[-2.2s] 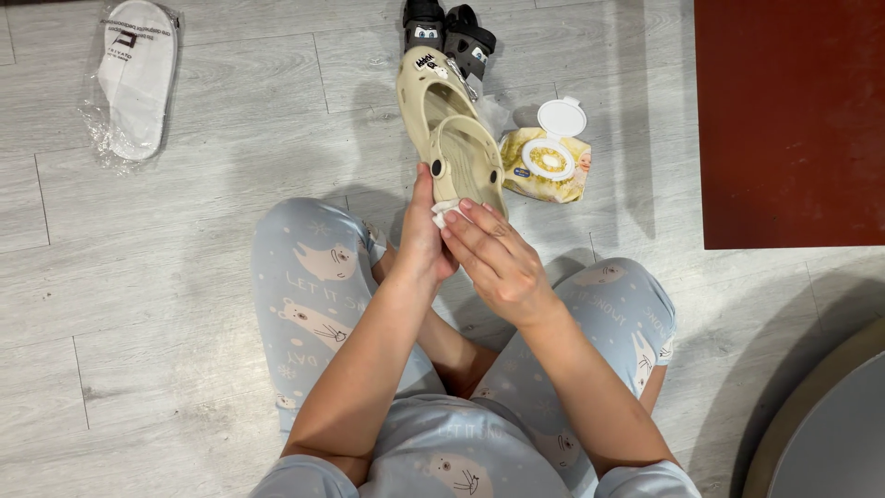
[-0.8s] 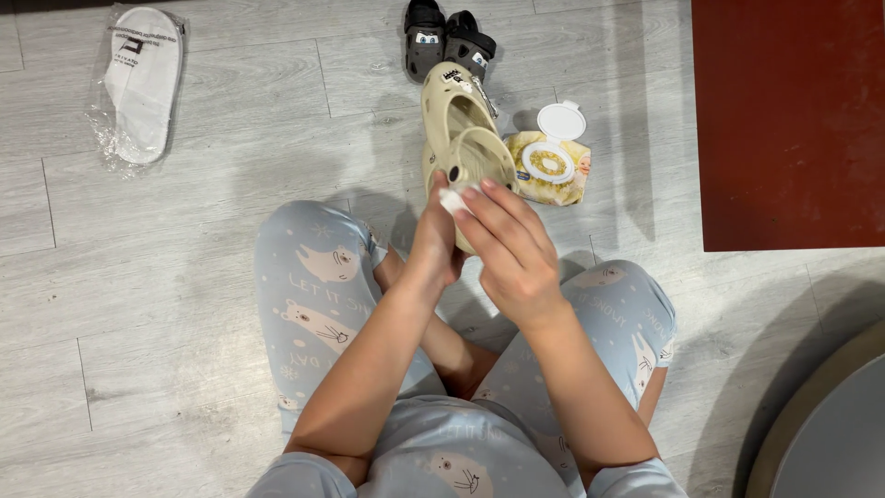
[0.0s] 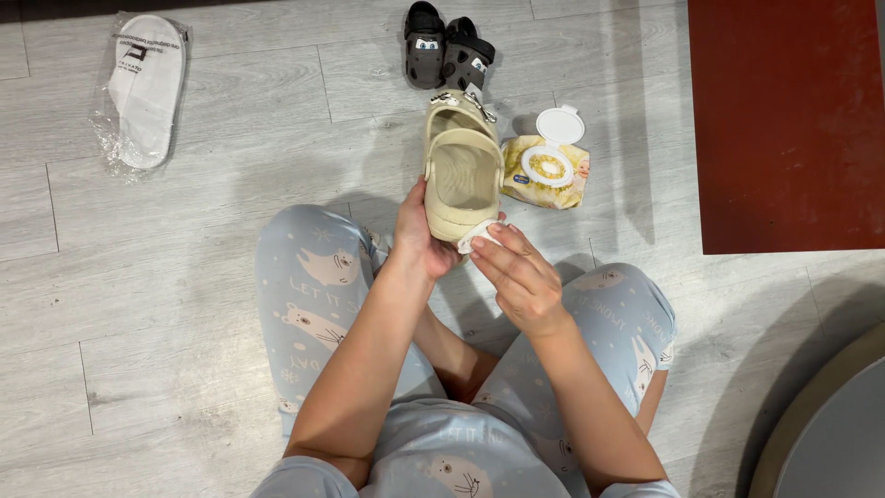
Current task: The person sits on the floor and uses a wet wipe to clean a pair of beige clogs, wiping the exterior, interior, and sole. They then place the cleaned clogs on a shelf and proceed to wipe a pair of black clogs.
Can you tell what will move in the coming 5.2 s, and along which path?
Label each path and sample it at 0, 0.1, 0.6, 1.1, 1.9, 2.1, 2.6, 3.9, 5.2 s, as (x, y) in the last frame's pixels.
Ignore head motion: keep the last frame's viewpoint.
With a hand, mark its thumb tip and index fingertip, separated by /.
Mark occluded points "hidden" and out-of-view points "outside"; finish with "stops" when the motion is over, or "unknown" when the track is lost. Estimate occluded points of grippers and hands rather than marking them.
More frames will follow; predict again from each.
beige clog with black Happy charm: (462, 166) (461, 167) (435, 147) (380, 124) (419, 126) (393, 117) (448, 112) (449, 124) (469, 149)
white wet wipe: (477, 237) (480, 230) (496, 200) (478, 216) (503, 208) (484, 211) (517, 193) (460, 236) (502, 220)
left hand: (422, 179)/(479, 178) (426, 176)/(480, 173) (406, 177)/(445, 164) (394, 185)/(377, 162) (414, 178)/(418, 150) (410, 178)/(381, 145) (431, 176)/(411, 135) (425, 178)/(417, 143) (420, 191)/(461, 184)
right hand: (483, 259)/(472, 251) (508, 252)/(483, 241) (504, 238)/(499, 189) (477, 249)/(479, 207) (501, 223)/(503, 191) (483, 237)/(489, 203) (527, 223)/(524, 185) (507, 263)/(476, 240) (510, 245)/(507, 197)

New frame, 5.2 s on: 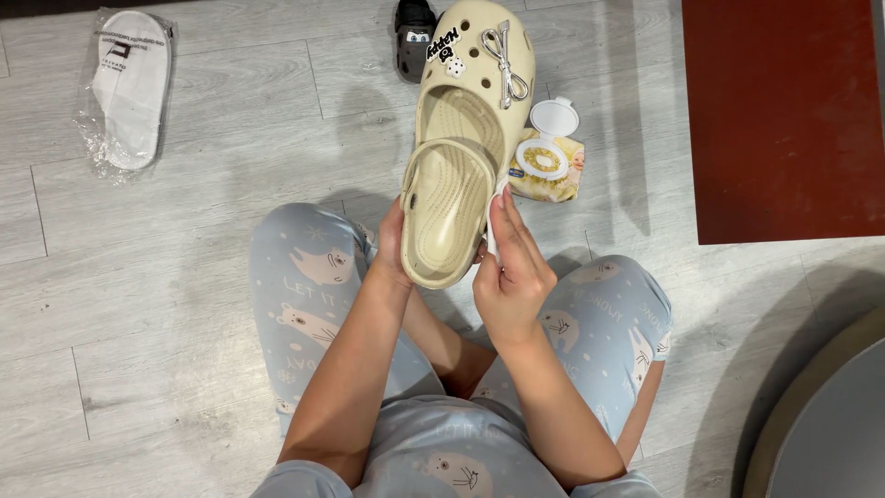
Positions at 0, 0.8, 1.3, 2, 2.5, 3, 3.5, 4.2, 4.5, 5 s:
beige clog with black Happy charm: (462, 145) (450, 130) (451, 124) (423, 139) (386, 118) (470, 131) (498, 154) (486, 154) (486, 156) (496, 164)
white wet wipe: (495, 219) (455, 224) (481, 232) (510, 214) (473, 242) (564, 201) (542, 211) (496, 273) (561, 233) (485, 191)
left hand: (413, 188)/(455, 181) (405, 171)/(430, 149) (424, 180)/(422, 149) (399, 173)/(433, 154) (403, 197)/(372, 165) (419, 184)/(453, 167) (433, 198)/(470, 197) (424, 196)/(462, 192) (422, 196)/(458, 194) (435, 204)/(467, 204)
right hand: (503, 243)/(499, 195) (477, 254)/(453, 230) (482, 227)/(479, 206) (505, 214)/(508, 192) (468, 238)/(470, 222) (568, 201)/(575, 174) (520, 203)/(532, 185) (486, 281)/(492, 276) (535, 235)/(550, 212) (497, 211)/(482, 182)

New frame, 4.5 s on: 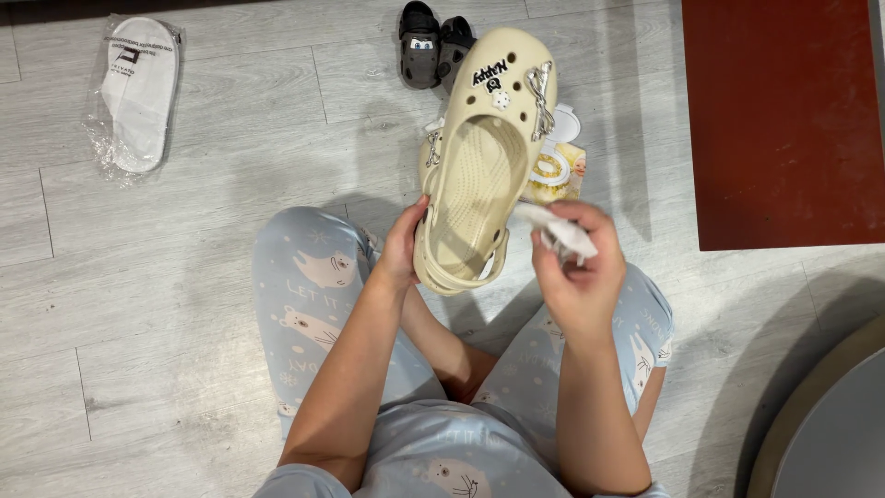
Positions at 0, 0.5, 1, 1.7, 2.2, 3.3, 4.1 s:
beige clog with black Happy charm: (485, 160) (495, 168) (491, 158) (504, 163) (510, 164) (512, 166) (532, 167)
white wet wipe: (560, 234) (485, 194) (463, 255) (485, 221) (538, 202) (510, 207) hidden
left hand: (422, 199)/(458, 197) (436, 207)/(467, 208) (431, 198)/(462, 201) (445, 206)/(475, 206) (450, 205)/(473, 192) (454, 211)/(477, 204) (476, 222)/(482, 189)
right hand: (535, 237)/(549, 214) (497, 214)/(483, 185) (483, 261)/(459, 243) (494, 244)/(480, 213) (531, 221)/(527, 188) (515, 227)/(506, 196) (522, 207)/(523, 180)

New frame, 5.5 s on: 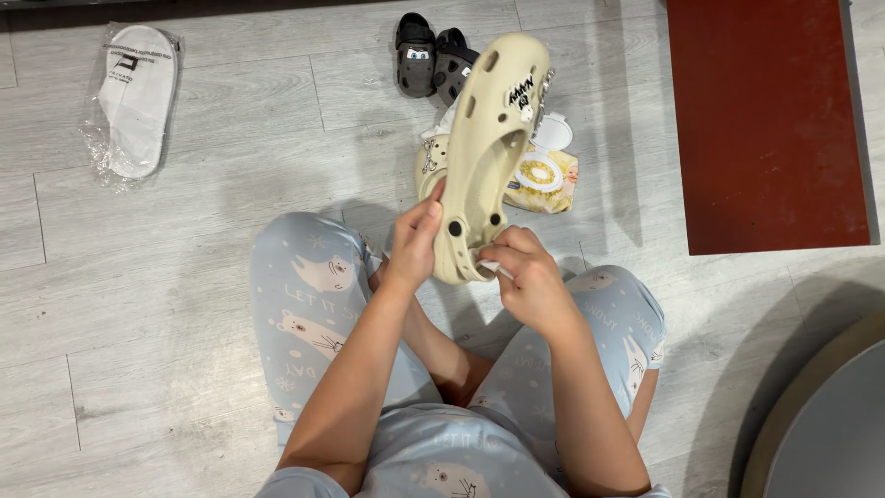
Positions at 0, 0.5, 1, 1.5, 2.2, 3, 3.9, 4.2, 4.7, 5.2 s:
beige clog with black Happy charm: (489, 155) (459, 140) (479, 149) (509, 162) (484, 164) (483, 159) (480, 154) (475, 135) (435, 131) (492, 142)
white wet wipe: (489, 264) (540, 263) (501, 282) (510, 155) (468, 218) (540, 243) (471, 229) (466, 251) (509, 229) (522, 235)
left hand: (436, 204)/(450, 185) (403, 185)/(447, 180) (420, 189)/(462, 186) (443, 210)/(474, 209) (428, 203)/(454, 204) (427, 192)/(457, 195) (430, 195)/(453, 181) (435, 193)/(437, 167) (411, 180)/(420, 160) (460, 177)/(456, 163)
right hand: (506, 267)/(483, 250) (519, 264)/(518, 251) (480, 282)/(486, 259) (506, 172)/(516, 133) (483, 242)/(458, 208) (505, 245)/(521, 221) (482, 247)/(467, 233) (470, 253)/(462, 241) (492, 239)/(500, 210) (502, 239)/(517, 221)

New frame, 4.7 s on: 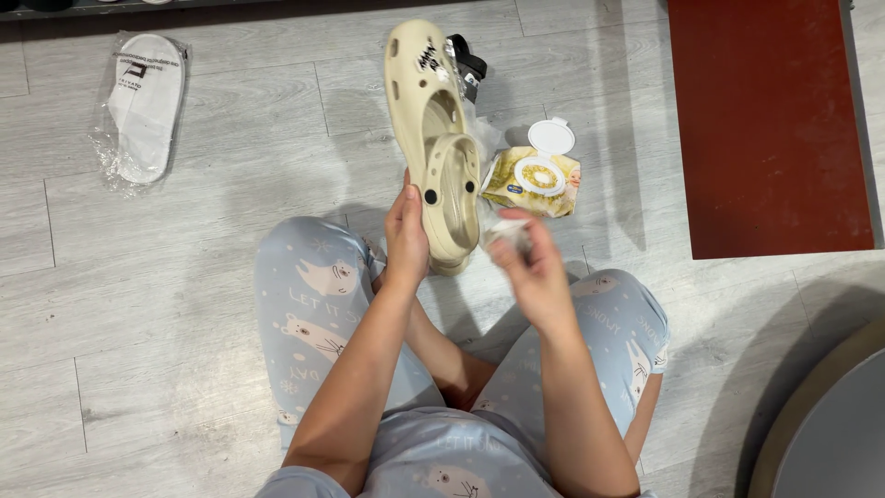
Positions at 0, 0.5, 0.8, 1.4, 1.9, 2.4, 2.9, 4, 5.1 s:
beige clog with black Happy charm: (434, 141) (490, 152) (540, 154) (533, 150) (444, 183) (450, 170) (442, 178) (383, 127) (365, 130)
beige clog with silver bow charm: (435, 177) (435, 177) (442, 193) (420, 154) (388, 182) (385, 174) (388, 178) (326, 143) (321, 149)
white wet wipe: (507, 237) (519, 238) (550, 223) (544, 221) (466, 244) (443, 242) (471, 223) (444, 195) (451, 202)
left hand: (411, 189)/(420, 170) (459, 186)/(455, 172) (436, 218)/(411, 209) (404, 200)/(398, 207) (379, 220)/(383, 218) (415, 212)/(399, 200) (432, 208)/(415, 213) (391, 176)/(361, 155) (508, 227)/(509, 193)
right hand: (490, 247)/(498, 218) (501, 246)/(516, 228) (528, 230)/(544, 217) (522, 232)/(537, 217) (464, 255)/(467, 239) (450, 246)/(448, 230) (469, 238)/(474, 223) (437, 191)/(445, 181) (534, 203)/(533, 201)

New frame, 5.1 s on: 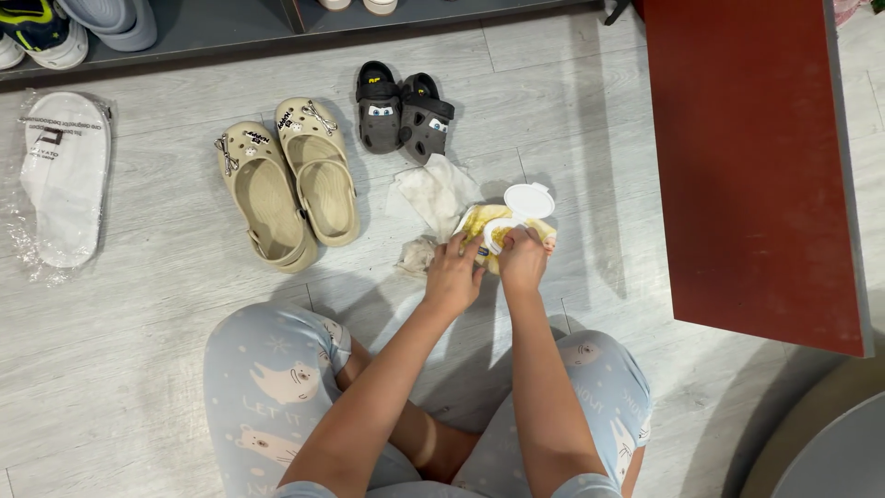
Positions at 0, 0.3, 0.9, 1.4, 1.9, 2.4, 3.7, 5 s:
beige clog with black Happy charm: (317, 172) (317, 172) (336, 178) (343, 179) (342, 179) (347, 175) (608, 11) (588, 16)
beige clog with silver bow charm: (267, 196) (267, 196) (279, 199) (284, 201) (282, 200) (278, 197) (536, 19) (544, 4)
left hand: (480, 272)/(480, 235) (465, 266)/(465, 232) (323, 233)/(311, 237) (327, 236)/(319, 220) (314, 232)/(319, 216) (297, 215)/(308, 213) (531, 107)/(497, 79) (566, 8)/outside
right hand: (508, 240)/(507, 238) (508, 236)/(509, 232) (332, 287)/(321, 236) (356, 213)/(335, 169) (371, 256)/(345, 238) (335, 281)/(324, 248) (562, 138)/(573, 91) (582, 9)/outside

